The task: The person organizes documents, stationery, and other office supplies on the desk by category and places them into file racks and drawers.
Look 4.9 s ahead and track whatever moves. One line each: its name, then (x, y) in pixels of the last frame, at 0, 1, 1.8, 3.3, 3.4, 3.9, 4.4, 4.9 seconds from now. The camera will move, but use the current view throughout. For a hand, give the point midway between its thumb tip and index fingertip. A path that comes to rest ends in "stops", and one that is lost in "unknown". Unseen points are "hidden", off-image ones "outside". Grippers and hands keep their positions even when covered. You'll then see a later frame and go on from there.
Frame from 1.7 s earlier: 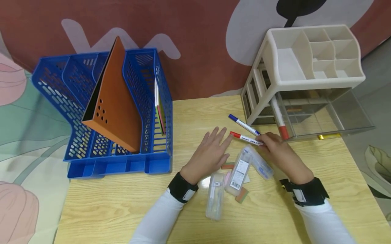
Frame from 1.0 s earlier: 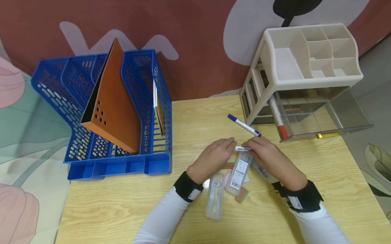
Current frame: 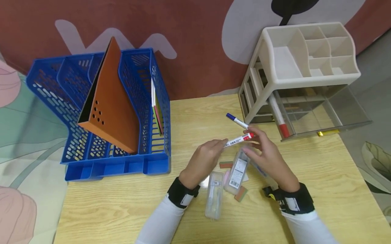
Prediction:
red-capped white marker: (236, 141) (253, 150) (318, 144) (315, 110) (314, 111) (304, 108) (294, 112) (289, 112)
left hand: (228, 145) (234, 152) (220, 155) (207, 168) (207, 168) (207, 168) (204, 167) (202, 165)
right hand: (247, 139) (254, 149) (319, 138) (312, 104) (310, 103) (300, 100) (292, 103) (289, 105)

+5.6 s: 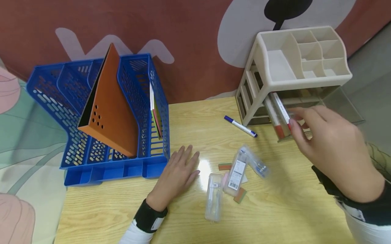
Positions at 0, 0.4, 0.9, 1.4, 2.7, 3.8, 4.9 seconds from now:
blue-capped white marker: (241, 126) (241, 126) (241, 126) (241, 126) (239, 128) (232, 139) (237, 148)
left hand: (200, 163) (201, 158) (206, 153) (214, 147) (224, 140) (221, 140) (230, 158)
right hand: (294, 118) (260, 143) (244, 150) (251, 144) (253, 134) (243, 137) (240, 146)

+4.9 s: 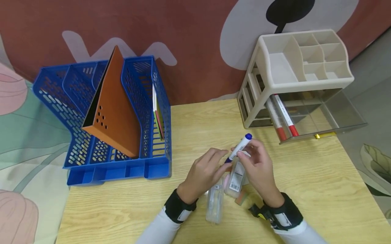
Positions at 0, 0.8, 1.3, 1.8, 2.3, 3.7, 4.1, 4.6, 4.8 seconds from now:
blue-capped white marker: (239, 149) (284, 154) (317, 147) (327, 137) (328, 120) (299, 114) (305, 112) stops
left hand: (231, 159) (212, 153) (205, 155) (202, 157) (200, 158) (202, 166) (202, 165) (200, 162) (200, 160)
right hand: (242, 147) (286, 149) (318, 142) (325, 126) (324, 112) (297, 105) (314, 107) (338, 121) (344, 127)

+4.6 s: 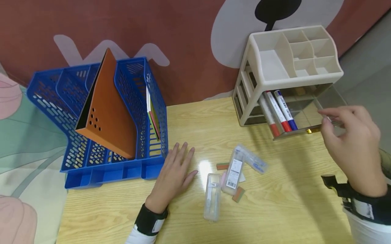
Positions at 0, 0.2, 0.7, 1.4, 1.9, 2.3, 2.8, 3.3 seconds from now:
clear drawer with gold handle: (307, 111) (307, 111) (307, 111) (306, 108) (300, 102) (296, 96) (294, 92) (294, 92)
right hand: (328, 116) (334, 121) (326, 129) (323, 126) (314, 112) (305, 101) (301, 93) (300, 101)

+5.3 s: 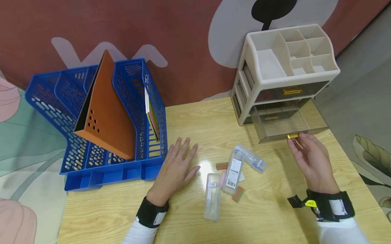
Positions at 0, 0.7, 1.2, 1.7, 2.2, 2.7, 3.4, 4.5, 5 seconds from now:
clear plastic case with barcode label: (233, 172) (233, 172) (233, 172) (233, 172) (233, 173) (230, 170) (220, 143) (218, 140) (218, 140)
clear plastic compass case: (212, 197) (212, 197) (212, 197) (212, 197) (215, 197) (211, 189) hidden (195, 164) (195, 161)
left hand: (199, 157) (200, 157) (206, 163) (221, 183) (224, 193) (212, 182) (201, 162) (201, 151) (204, 159)
right hand: (303, 134) (300, 146) (262, 161) (238, 170) (235, 172) (234, 166) (225, 142) (225, 152) (220, 170)

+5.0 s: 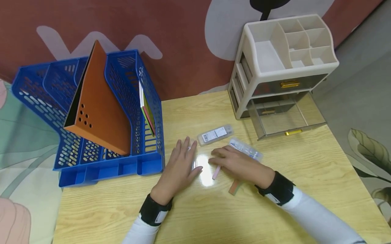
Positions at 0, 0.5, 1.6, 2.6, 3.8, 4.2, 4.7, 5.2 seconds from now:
right hand: (217, 165) (218, 165) (260, 121) (262, 116) (228, 161) (221, 185) (223, 185) (216, 167)

